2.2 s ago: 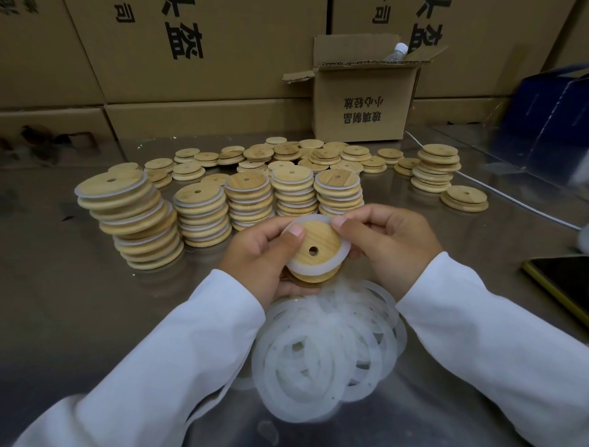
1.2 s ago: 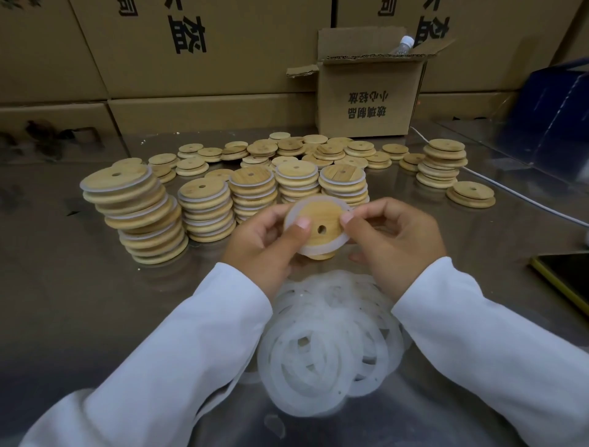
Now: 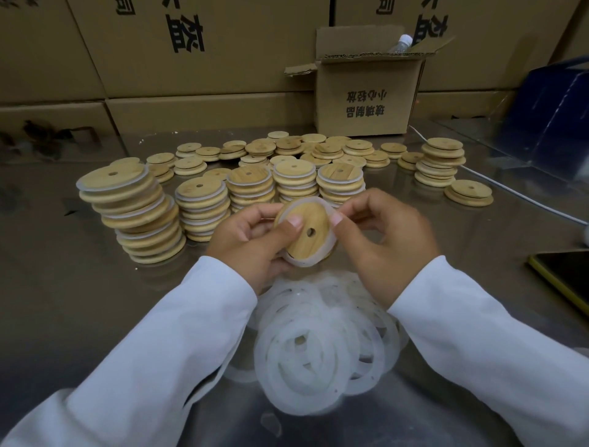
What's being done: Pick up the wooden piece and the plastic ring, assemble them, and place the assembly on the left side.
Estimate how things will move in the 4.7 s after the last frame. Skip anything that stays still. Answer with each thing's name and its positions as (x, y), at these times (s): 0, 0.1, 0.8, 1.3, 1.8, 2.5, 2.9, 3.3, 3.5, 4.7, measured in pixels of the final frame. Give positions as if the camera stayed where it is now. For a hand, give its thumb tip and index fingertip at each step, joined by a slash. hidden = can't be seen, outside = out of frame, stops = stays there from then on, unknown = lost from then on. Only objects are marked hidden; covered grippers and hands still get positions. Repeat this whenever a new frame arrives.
round wooden lid with hole: (308, 232) (310, 232) (302, 242) (311, 245) (311, 248) (308, 246) (305, 239) (300, 231) (296, 230) (293, 227)
translucent plastic ring: (310, 231) (311, 232) (305, 242) (310, 245) (313, 248) (310, 245) (309, 237) (305, 230) (299, 229) (294, 226)
left hand: (303, 222)/(302, 213) (303, 225)/(303, 212) (302, 223)/(306, 214) (305, 231)/(308, 223) (310, 228)/(312, 222) (310, 231)/(307, 223) (318, 224)/(309, 216) (302, 210)/(305, 206) (305, 209)/(306, 203) (309, 212)/(294, 204)
right hand: (327, 211)/(331, 217) (331, 209)/(334, 219) (326, 212)/(328, 221) (329, 219)/(333, 229) (333, 212)/(337, 223) (321, 228)/(327, 225) (327, 219)/(330, 221) (333, 210)/(337, 215) (333, 204)/(337, 209) (325, 227)/(323, 228)

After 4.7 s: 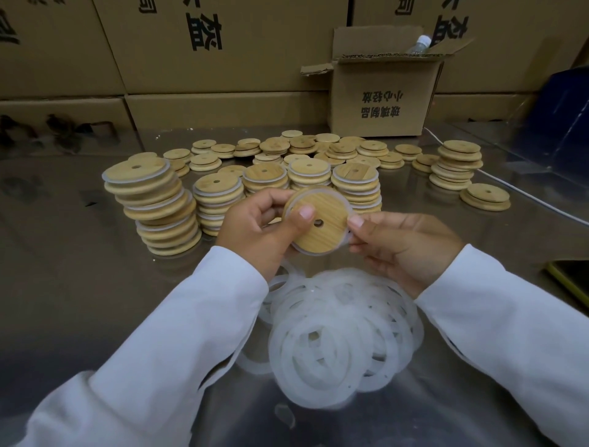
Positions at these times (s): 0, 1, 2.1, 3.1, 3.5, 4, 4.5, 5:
round wooden lid with hole: (318, 222) (311, 221) (419, 222) (402, 215) stops
translucent plastic ring: (318, 221) (313, 221) (419, 219) (405, 214) (405, 214) (405, 214) (405, 214) hidden
round wooden lid with hole: (486, 196) (486, 196) (486, 196) (475, 183) (316, 191) (297, 220) (296, 218) (321, 217)
translucent plastic ring: hidden hidden hidden hidden hidden hidden (355, 292) (343, 245)
left hand: (327, 210)/(311, 202) (305, 206)/(306, 202) (305, 208)/(304, 199) (310, 207)/(311, 200) (290, 186)/(317, 213) (290, 207)/(293, 205) (289, 203)/(291, 203) (306, 199)/(321, 204)
right hand: (342, 225)/(340, 226) (339, 230)/(357, 227) (435, 200)/(436, 200) (456, 188)/(491, 182) (303, 251)/(309, 183) (328, 279)/(326, 268) (340, 260)/(348, 263) (345, 212)/(347, 214)

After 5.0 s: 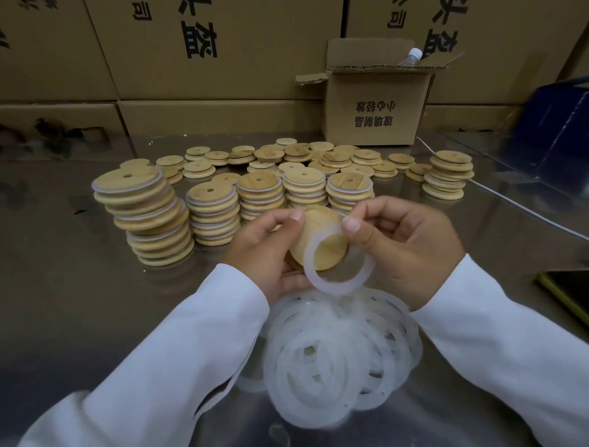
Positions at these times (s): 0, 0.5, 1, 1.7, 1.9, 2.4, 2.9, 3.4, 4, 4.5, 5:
round wooden lid with hole: (319, 237) (325, 245) (333, 257) (325, 256) (322, 246) (321, 232) (319, 257) (317, 242) (324, 261) (327, 255) (325, 262)
translucent plastic ring: (339, 258) (331, 249) (331, 252) (327, 250) (327, 241) (325, 225) (323, 251) (323, 235) (328, 257) (332, 250) (327, 259)
left hand: (302, 210)/(317, 215) (316, 227)/(331, 222) (312, 225)/(338, 232) (318, 230)/(332, 224) (313, 222)/(331, 216) (313, 220)/(321, 207) (325, 237)/(327, 230) (330, 227)/(321, 223) (321, 236)/(326, 229) (312, 231)/(318, 222) (317, 233)/(324, 229)
right hand: (341, 225)/(343, 226) (337, 222)/(340, 218) (337, 223)/(340, 230) (340, 218)/(343, 226) (341, 211)/(347, 220) (350, 213)/(351, 215) (337, 228)/(343, 234) (342, 219)/(346, 217) (340, 228)/(342, 236) (345, 222)/(349, 227) (340, 229)/(341, 238)

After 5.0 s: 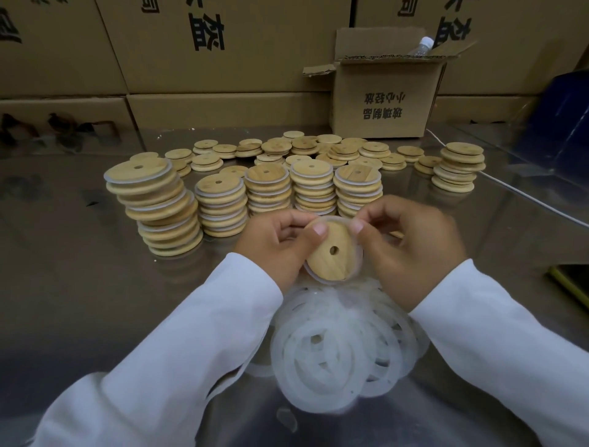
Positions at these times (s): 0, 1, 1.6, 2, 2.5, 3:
round wooden lid with hole: (333, 250) (328, 233) (323, 230) (321, 229) (322, 229) (418, 193)
translucent plastic ring: (334, 250) (331, 232) (326, 230) (325, 230) (324, 230) (418, 193)
left hand: (324, 224)/(332, 220) (312, 211)/(317, 204) (306, 210)/(312, 205) (302, 210)/(310, 204) (303, 212)/(312, 206) (300, 209)/(305, 206)
right hand: (347, 220)/(348, 228) (359, 206)/(363, 222) (349, 220)/(349, 228) (351, 218)/(354, 229) (356, 206)/(360, 211) (429, 184)/(429, 188)

